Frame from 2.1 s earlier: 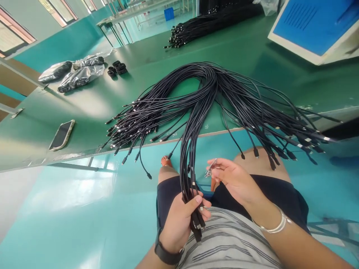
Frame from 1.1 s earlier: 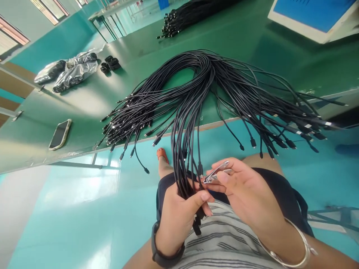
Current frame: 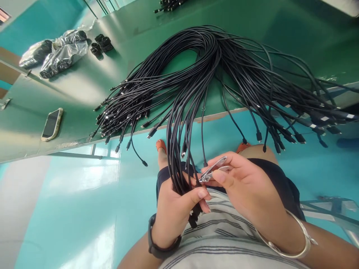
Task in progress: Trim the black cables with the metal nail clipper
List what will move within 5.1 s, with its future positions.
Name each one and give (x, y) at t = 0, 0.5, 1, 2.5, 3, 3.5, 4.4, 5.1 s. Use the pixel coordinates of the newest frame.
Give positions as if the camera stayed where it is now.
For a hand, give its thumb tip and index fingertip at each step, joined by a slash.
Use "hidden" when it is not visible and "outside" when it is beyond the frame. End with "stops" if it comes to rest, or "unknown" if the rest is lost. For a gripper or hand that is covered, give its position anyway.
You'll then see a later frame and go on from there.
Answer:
metal nail clipper: (212, 171) (213, 171) (212, 173) (275, 147) (233, 142) (198, 138) (213, 146) (223, 160)
bunch of black cables: (181, 123) (181, 126) (182, 124) (188, 119) (191, 112) (184, 115) (188, 114) (179, 120)
left hand: (208, 186)/(205, 194) (210, 184)/(208, 184) (213, 179)/(210, 186) (208, 184)/(205, 185) (220, 192)/(218, 190) (214, 175)/(210, 176) (222, 186)/(225, 185) (213, 171)/(212, 172)
right hand: (212, 168)/(211, 167) (212, 167)/(211, 167) (208, 172)/(209, 171) (263, 153)/(267, 150) (194, 132)/(189, 138) (196, 133)/(192, 136) (214, 143)/(211, 143) (223, 159)/(223, 154)

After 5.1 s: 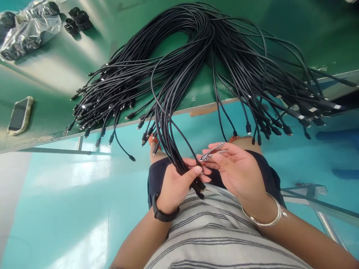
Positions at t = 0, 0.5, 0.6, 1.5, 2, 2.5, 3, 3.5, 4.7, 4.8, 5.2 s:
metal nail clipper: (211, 153) (211, 154) (212, 155) (208, 159) (210, 158) (233, 143) (214, 154) (201, 133) (211, 157) (211, 157) (214, 155)
bunch of black cables: (166, 111) (166, 112) (166, 112) (167, 112) (169, 113) (170, 109) (171, 108) (173, 107) (167, 111) stops
left hand: (201, 165)/(200, 166) (203, 168)/(201, 170) (204, 168)/(202, 169) (206, 168)/(192, 171) (210, 170)/(200, 174) (196, 155)/(199, 153) (200, 161)/(199, 162) (196, 161)/(198, 157) (203, 167)/(199, 167) stops
right hand: (211, 152)/(211, 148) (210, 153)/(209, 151) (211, 151)/(211, 150) (206, 159)/(207, 154) (207, 160)/(207, 155) (230, 144)/(233, 139) (214, 154)/(209, 153) (202, 126)/(199, 129) (211, 156)/(212, 152) (211, 157)/(211, 152) (214, 155)/(214, 152)

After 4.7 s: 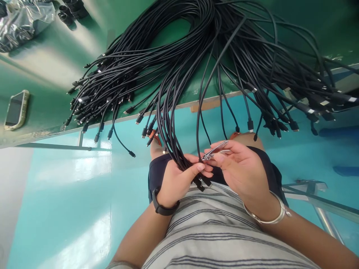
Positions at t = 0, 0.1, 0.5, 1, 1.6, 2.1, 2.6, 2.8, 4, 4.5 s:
metal nail clipper: (214, 152) (213, 152) (216, 151) (211, 157) (214, 157) (312, 118) (198, 148) (200, 148) (211, 165) (213, 166)
bunch of black cables: (167, 105) (167, 105) (167, 106) (169, 105) (171, 107) (176, 104) (175, 103) (174, 102) (169, 108) (169, 108)
left hand: (205, 163)/(200, 163) (205, 163)/(200, 163) (206, 163)/(200, 164) (209, 163)/(197, 167) (214, 165)/(202, 165) (209, 165)/(210, 153) (191, 157)/(189, 155) (199, 166)/(193, 158) (208, 178)/(208, 177) (209, 178)/(209, 177)
right hand: (214, 152)/(214, 148) (213, 152)/(213, 148) (217, 151)/(217, 148) (207, 161)/(211, 154) (213, 161)/(213, 153) (285, 124)/(296, 113) (197, 148)/(196, 145) (199, 148)/(199, 146) (209, 165)/(211, 163) (209, 164)/(211, 163)

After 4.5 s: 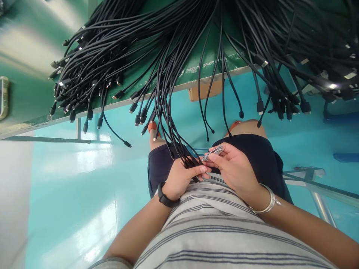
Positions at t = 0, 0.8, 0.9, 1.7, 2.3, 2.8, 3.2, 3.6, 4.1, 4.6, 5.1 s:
metal nail clipper: (213, 154) (208, 155) (208, 155) (208, 155) (203, 158) (232, 134) (232, 134) (208, 149) (209, 149) (208, 151) (204, 152)
left hand: (208, 167)/(208, 166) (211, 166)/(201, 170) (211, 166)/(201, 171) (211, 165)/(202, 171) (208, 167)/(201, 169) (194, 156)/(192, 159) (197, 158)/(198, 160) (198, 158)/(198, 161) (199, 158)/(200, 160) (203, 159)/(194, 163) (203, 158)/(193, 162)
right hand: (209, 153)/(211, 152) (203, 158)/(206, 155) (204, 157)/(206, 154) (204, 156)/(207, 154) (200, 164)/(200, 158) (224, 137)/(226, 132) (224, 139)/(229, 132) (205, 149)/(206, 146) (205, 149)/(208, 147) (202, 154)/(208, 152) (200, 154)/(204, 151)

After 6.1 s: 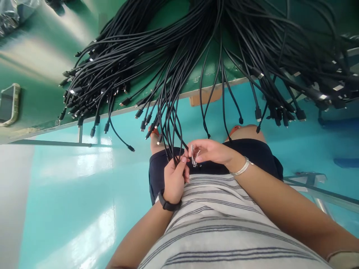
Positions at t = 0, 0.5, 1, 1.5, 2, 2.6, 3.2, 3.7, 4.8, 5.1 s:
metal nail clipper: (195, 155) (230, 139) (285, 114) (197, 146) (199, 141) (203, 150) (208, 150) (203, 156) (278, 119) (217, 144)
bunch of black cables: (170, 101) (170, 101) (175, 100) (173, 100) (174, 100) (175, 104) stops
left hand: (184, 157)/(188, 162) (174, 149)/(178, 157) (187, 155)/(199, 159) (184, 153)/(190, 156) (201, 161)/(202, 160) (197, 160)/(199, 161) (201, 162)/(195, 164) (202, 162)/(190, 165) (193, 155)/(190, 155) (191, 157)/(192, 156)

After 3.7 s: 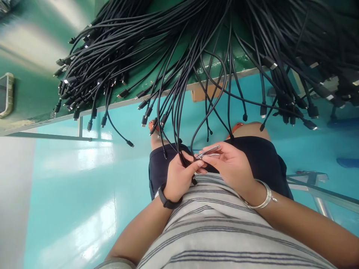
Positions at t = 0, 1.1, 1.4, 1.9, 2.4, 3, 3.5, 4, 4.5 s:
metal nail clipper: (206, 153) (289, 116) (221, 141) (207, 147) (207, 150) (208, 151) (207, 148) stops
bunch of black cables: (178, 96) (181, 95) (179, 95) (181, 97) (186, 100) (184, 103) (181, 104) (187, 105) (188, 105)
left hand: (204, 159)/(191, 162) (194, 152)/(191, 152) (192, 154)/(193, 153) (197, 156)/(198, 156) (202, 160)/(201, 165) (204, 161)/(201, 164) (199, 157)/(199, 158) (197, 157)/(201, 158) (199, 157)/(203, 157)
right hand: (201, 156)/(203, 152) (268, 119)/(278, 111) (215, 145)/(218, 137) (204, 150)/(204, 146) (202, 153)/(203, 150) (202, 151)/(203, 149) (204, 148)/(204, 145) (202, 149)/(202, 145) (205, 147)/(205, 145)

